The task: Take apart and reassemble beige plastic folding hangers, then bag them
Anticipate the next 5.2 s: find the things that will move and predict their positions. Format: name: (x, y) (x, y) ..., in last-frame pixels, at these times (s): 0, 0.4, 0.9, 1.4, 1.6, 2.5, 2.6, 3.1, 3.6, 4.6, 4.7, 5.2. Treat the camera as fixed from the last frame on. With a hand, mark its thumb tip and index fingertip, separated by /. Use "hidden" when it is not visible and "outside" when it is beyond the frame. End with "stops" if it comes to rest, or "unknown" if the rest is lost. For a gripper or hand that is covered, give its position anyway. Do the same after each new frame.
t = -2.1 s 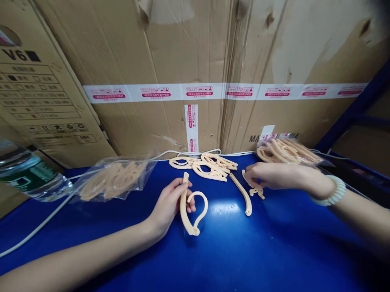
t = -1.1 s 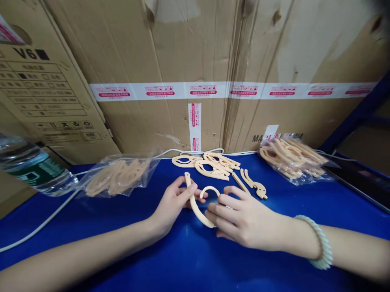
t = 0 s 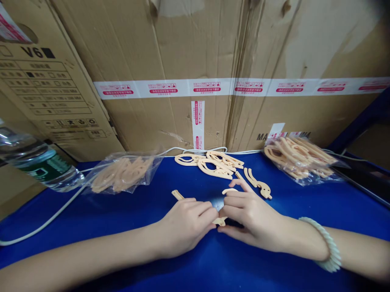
beige curved hanger arm: (182, 200) (179, 193) (192, 181) stops
beige hanger hook: (230, 191) (225, 198) (219, 190) (224, 197) stops
beige curved hanger arm: (241, 178) (241, 178) (241, 178) (241, 178) (241, 178) (250, 188) stops
beige folding hanger: (214, 169) (214, 169) (214, 169) (214, 169) (214, 169) (214, 169) (214, 169) (214, 169) (213, 169) (239, 215) (240, 238) (224, 232)
left hand: (216, 222)/(212, 226) (211, 216)/(212, 218) (201, 218)/(207, 216) (207, 220)/(210, 222) (206, 220)/(208, 223) (204, 216)/(206, 218) (204, 215)/(205, 217) (210, 235)/(212, 237) (209, 240)/(211, 241) (201, 215)/(206, 195) (208, 220)/(208, 197) (208, 219)/(206, 225)
right hand: (220, 225)/(224, 225) (220, 213)/(220, 208) (225, 207)/(220, 204) (276, 197)/(257, 190) (274, 196)/(258, 192) (257, 205)/(253, 197) (257, 205)/(253, 197) (238, 175)/(239, 173) (223, 176)/(219, 168) (245, 184)/(250, 193) (242, 197)/(249, 208) (243, 209)/(247, 209)

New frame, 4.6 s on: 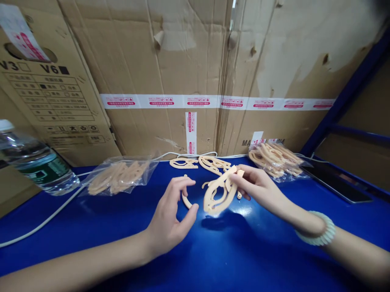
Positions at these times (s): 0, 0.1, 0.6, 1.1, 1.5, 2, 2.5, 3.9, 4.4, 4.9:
beige folding hanger: (220, 192) (220, 207) (210, 209) (205, 213) (200, 230) (192, 251) (192, 252) (197, 230) (203, 227) (205, 216)
beige hanger clip piece: hidden hidden hidden hidden hidden (244, 212) (253, 236) (243, 176) stops
left hand: (194, 205)/(197, 188) (199, 208)/(199, 190) (199, 207)/(197, 215) (196, 204)/(193, 216) (210, 216)/(203, 231) (213, 225)/(212, 244) (213, 226)/(211, 245) (205, 206)/(208, 199) (210, 212)/(213, 208) (205, 204)/(207, 211)
right hand: (228, 177)/(233, 185) (226, 187)/(232, 197) (227, 197)/(231, 199) (231, 190)/(236, 191) (222, 210)/(224, 208) (224, 219)/(217, 224) (233, 231)/(216, 234) (228, 221)/(214, 214) (217, 250)/(213, 255) (226, 219)/(227, 235)

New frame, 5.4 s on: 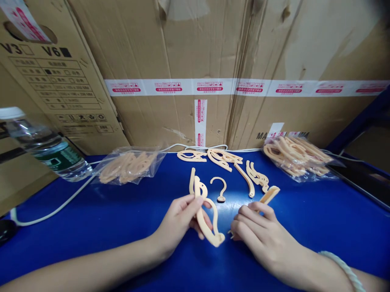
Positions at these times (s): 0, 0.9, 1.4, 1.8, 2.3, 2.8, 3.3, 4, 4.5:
beige curved hanger arm: (247, 178) (247, 178) (247, 178) (247, 178) (244, 173) (241, 179) (241, 179) (250, 188) (250, 188)
beige folding hanger: (205, 215) (205, 213) (205, 213) (205, 213) (205, 213) (205, 212) (206, 211) (209, 214) (207, 203)
beige curved hanger arm: (261, 203) (241, 177) (240, 178) (240, 178) (241, 178) (237, 181) (238, 180) (242, 186) (242, 186)
left hand: (207, 195)/(211, 207) (207, 196)/(210, 207) (207, 197)/(210, 208) (207, 197)/(210, 207) (208, 197)/(210, 207) (208, 196)/(210, 205) (213, 204)/(210, 207) (214, 209)/(221, 197) (203, 205)/(214, 192)
right hand: (241, 228)/(239, 241) (246, 194)/(241, 201) (251, 193)/(239, 193) (245, 197)/(239, 195) (245, 195)/(241, 195) (242, 204)/(239, 205) (244, 202)/(239, 198) (243, 234)/(225, 213) (240, 201)/(237, 201)

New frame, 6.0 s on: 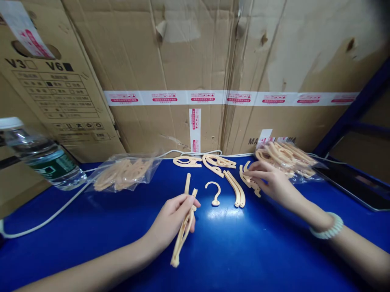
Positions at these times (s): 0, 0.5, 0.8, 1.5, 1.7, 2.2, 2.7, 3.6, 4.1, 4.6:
beige folding hanger: (185, 227) (194, 220) (197, 224) (188, 213) (176, 218) (169, 202) (184, 184) stops
beige hanger hook: hidden hidden (204, 205) (234, 207) (231, 214) (238, 218) (219, 194) (214, 192) stops
left hand: (198, 195)/(199, 208) (192, 190)/(189, 201) (197, 196)/(195, 206) (211, 239)/(212, 235) (213, 241)/(209, 246) (203, 229)/(204, 234) (189, 211)/(196, 211) (195, 208)/(197, 208) stops
right hand: (252, 176)/(242, 176) (246, 196)/(230, 190) (223, 240)/(210, 230) (222, 238)/(220, 235) (219, 249)/(223, 247) (229, 228)/(233, 228) (225, 204)/(218, 202) (249, 187)/(239, 180) (264, 194)/(243, 181) (262, 193)/(245, 185)

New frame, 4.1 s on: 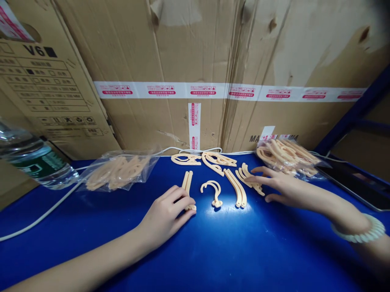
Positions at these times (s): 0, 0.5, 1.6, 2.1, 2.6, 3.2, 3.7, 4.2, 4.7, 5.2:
beige folding hanger: (216, 162) (216, 162) (216, 162) (214, 161) (217, 157) (236, 174) (220, 251) (212, 250) (206, 246) outside
left hand: (194, 208)/(197, 207) (194, 208)/(197, 207) (197, 221)/(203, 222) (196, 220)/(201, 222) (197, 230)/(198, 226) (187, 215)/(191, 205) (218, 220)/(215, 201) (209, 217)/(201, 215) (192, 203)/(189, 206) (222, 248)/(209, 241)
right hand: (265, 194)/(244, 180) (264, 193)/(246, 185) (241, 163)/(238, 159) (214, 165)/(216, 160) (215, 151)/(215, 148) (244, 151)/(239, 152) (234, 201)/(226, 202) (226, 224)/(215, 206) (235, 211)/(237, 208) (224, 239)/(224, 223)

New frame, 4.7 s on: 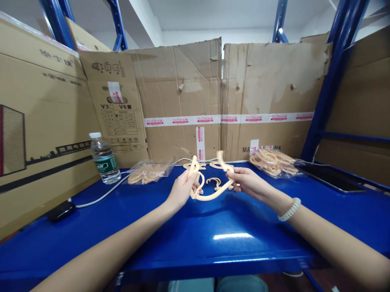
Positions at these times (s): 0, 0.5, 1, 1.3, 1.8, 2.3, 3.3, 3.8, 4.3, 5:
beige folding hanger: (207, 185) (203, 204) (202, 215) (199, 213) (193, 198) (196, 195) (207, 194) (201, 188) (194, 185) (197, 187)
beige hanger clip piece: hidden hidden (231, 188) (237, 207) (248, 164) (254, 172) (250, 178) (250, 178) hidden hidden
left hand: (200, 172)/(198, 179) (216, 191)/(211, 196) (217, 198)/(210, 208) (217, 197)/(212, 208) (206, 185)/(209, 188) (201, 181)/(203, 177) (208, 184)/(206, 191) (200, 178)/(201, 186) (193, 178)/(194, 184) (195, 178)/(197, 187)
right hand: (224, 175)/(228, 179) (218, 189)/(220, 187) (220, 192)/(217, 198) (222, 194)/(221, 201) (245, 168)/(245, 166) (247, 173)/(248, 168) (216, 203)/(210, 200) (221, 194)/(218, 200) (231, 176)/(226, 178) (230, 185)/(229, 188)

